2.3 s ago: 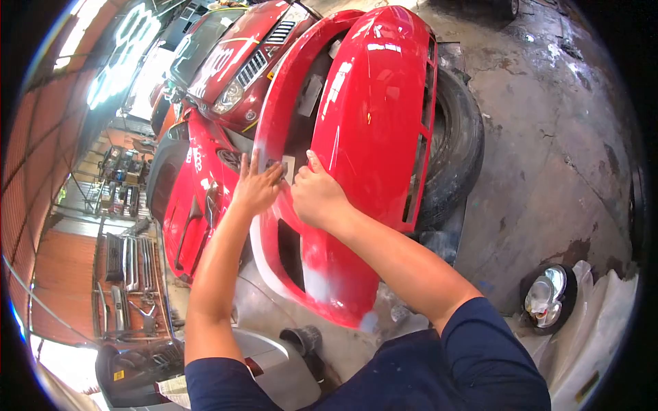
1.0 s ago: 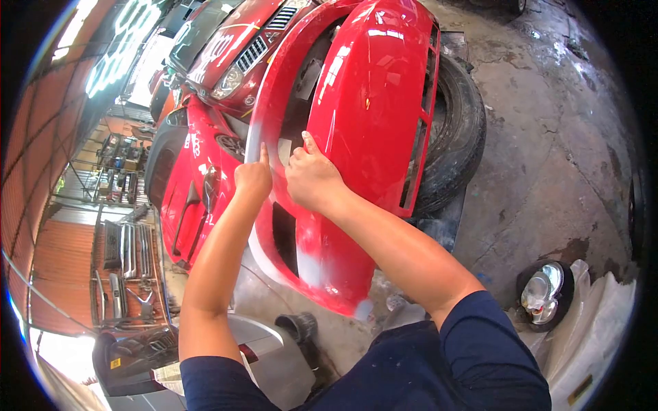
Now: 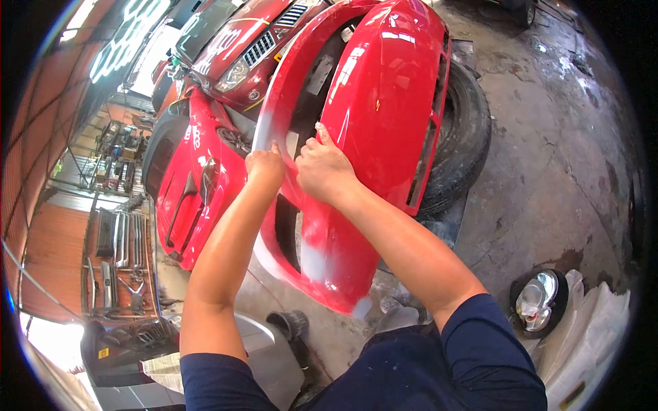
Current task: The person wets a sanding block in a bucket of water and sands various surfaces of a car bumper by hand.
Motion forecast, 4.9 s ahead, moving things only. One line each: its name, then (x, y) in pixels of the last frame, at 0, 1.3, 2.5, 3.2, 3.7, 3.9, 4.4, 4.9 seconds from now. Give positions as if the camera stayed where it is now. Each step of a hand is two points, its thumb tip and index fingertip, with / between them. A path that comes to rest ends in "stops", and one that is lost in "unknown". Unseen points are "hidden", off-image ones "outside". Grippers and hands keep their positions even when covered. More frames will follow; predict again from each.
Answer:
small dark sandpaper sheet: hidden (279, 228) hidden (230, 342) (212, 296) (208, 282) (198, 239) (244, 209)
left hand: (273, 165)/(273, 142) (271, 204)/(269, 188) (238, 380)/(240, 375) (227, 347)/(229, 343) (209, 302)/(211, 298) (204, 287)/(207, 284) (195, 240)/(198, 237) (238, 208)/(243, 209)
right hand: (303, 168)/(310, 162) (306, 167)/(312, 163) (180, 386)/(177, 384) (167, 338)/(166, 334) (127, 288)/(125, 287) (145, 269)/(143, 269) (196, 242)/(203, 237) (241, 213)/(247, 208)

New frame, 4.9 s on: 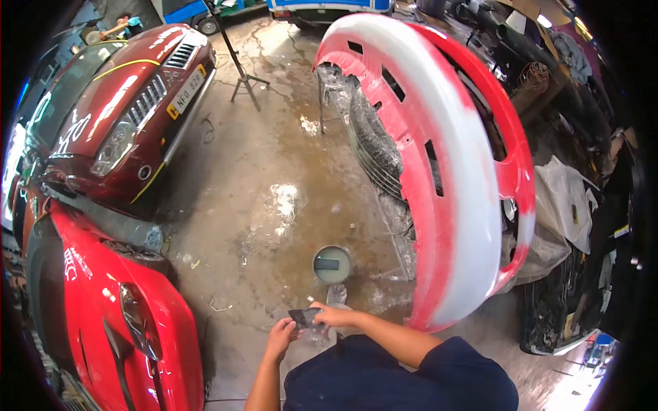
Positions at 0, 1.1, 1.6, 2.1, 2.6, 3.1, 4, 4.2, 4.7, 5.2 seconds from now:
small dark sandpaper sheet: (305, 317) (332, 265) (356, 296) (506, 208) (489, 148) (469, 104) (475, 138) (467, 120) (475, 142) (471, 109)
left hand: (294, 323)/(297, 320) (304, 270)/(307, 269) (178, 246)/(175, 244) (327, 131)/(335, 119) (426, 41)/(439, 31) (434, 48)/(441, 45) (429, 45)/(438, 43) (430, 44)/(439, 43) (429, 42)/(438, 41) (432, 42)/(443, 41)
right hand: (315, 322)/(307, 314) (332, 268)/(336, 265) (356, 298)/(360, 297) (500, 215)/(510, 207) (481, 136)/(491, 136) (437, 92)/(455, 87) (449, 127)/(461, 120) (448, 123)/(459, 112) (455, 144)/(463, 129) (451, 106)/(460, 93)

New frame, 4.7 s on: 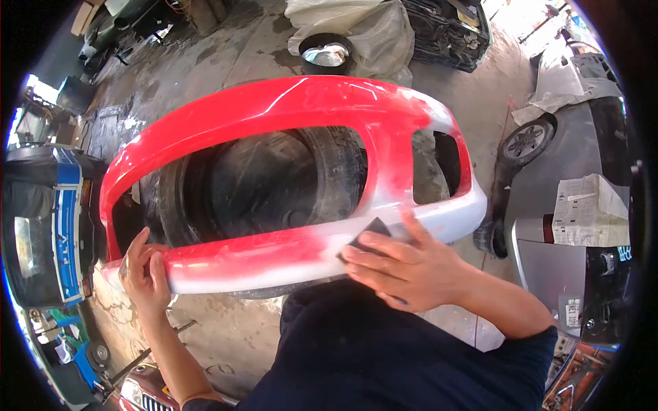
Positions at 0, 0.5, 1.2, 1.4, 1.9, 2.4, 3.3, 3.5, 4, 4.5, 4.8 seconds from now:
small dark sandpaper sheet: (367, 240) (321, 252) (365, 236) (397, 229) (382, 218) (367, 206) (294, 209) (295, 209) (309, 206) (292, 214) (312, 213)
left hand: (154, 253)/(144, 231) (153, 253)/(143, 226) (154, 252)/(145, 227) (153, 251)/(146, 228) (228, 282)/(189, 240) (236, 296)/(200, 249) (218, 271)/(206, 242) (222, 269)/(206, 238) (220, 269)/(203, 238) (223, 286)/(200, 251) (238, 294)/(199, 246)
right hand: (377, 290)/(353, 271) (327, 301)/(295, 278) (361, 281)/(344, 252) (394, 271)/(378, 245) (433, 258)/(424, 215) (397, 242)/(366, 214) (313, 206)/(316, 218) (319, 197)/(325, 213) (322, 187)/(332, 210) (321, 222)/(306, 222) (296, 287)/(286, 232)

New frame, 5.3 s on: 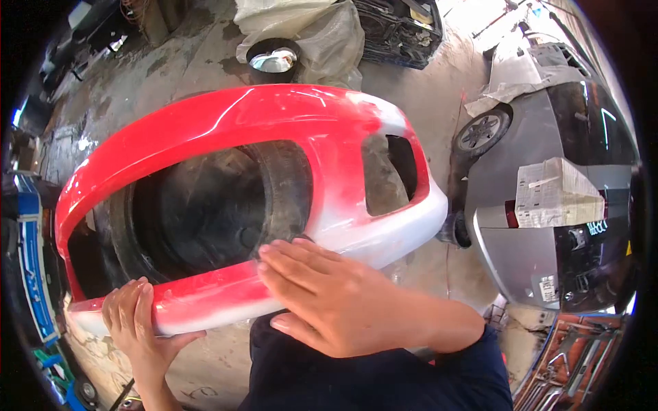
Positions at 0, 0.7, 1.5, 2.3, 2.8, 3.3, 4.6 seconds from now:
small dark sandpaper sheet: (298, 240) (283, 265) (266, 294) hidden hidden (235, 290) hidden
left hand: (201, 336)/(145, 285) (258, 203)/(242, 120) (187, 234)/(187, 187) (85, 312)/(89, 302) (89, 310)/(92, 300) (93, 312)/(93, 298) (100, 326)/(93, 302)
right hand: (299, 314)/(286, 273) (202, 321)/(187, 286) (235, 312)/(238, 282) (220, 288)/(246, 251) (157, 322)/(172, 307) (202, 311)/(229, 271) (295, 289)/(343, 277)

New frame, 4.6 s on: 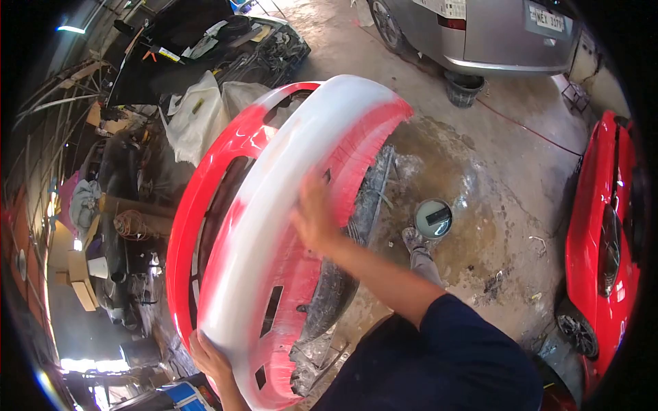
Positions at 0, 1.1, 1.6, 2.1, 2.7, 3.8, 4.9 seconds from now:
small dark sandpaper sheet: hidden hidden hidden (269, 157) hidden (293, 125) hidden
left hand: (198, 333)/(196, 328) (196, 335)/(196, 331) (197, 267)/(202, 273) (200, 262)/(203, 272) stops
right hand: (291, 208)/(308, 172) (289, 154)/(288, 116) (259, 244)/(230, 203) (281, 201)/(260, 168) (343, 117)/(344, 84) (303, 144)/(288, 128) (332, 82)/(330, 69)

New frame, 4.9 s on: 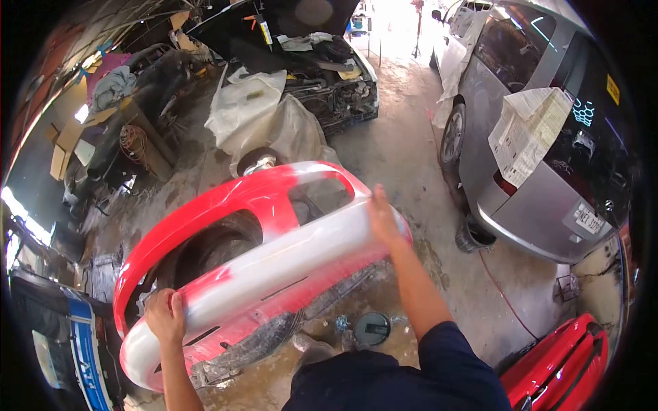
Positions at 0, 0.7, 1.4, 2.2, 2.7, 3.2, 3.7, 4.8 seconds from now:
small dark sandpaper sheet: hidden hidden hidden hidden (388, 230) (289, 320) (371, 369) (370, 351)
left hand: (175, 294)/(172, 296) (177, 293)/(171, 293) (177, 293)/(171, 293) (176, 295)/(171, 294) (179, 292)/(173, 292) (178, 297)/(172, 293) (206, 331)/(177, 327) (371, 358)/(367, 347)
right hand: (365, 203)/(372, 187) (319, 247)/(336, 216) (391, 223)/(399, 214) (395, 221)/(406, 222) (379, 228)/(395, 227) (295, 345)/(288, 320) (375, 373)/(373, 361) (393, 349)/(395, 347)

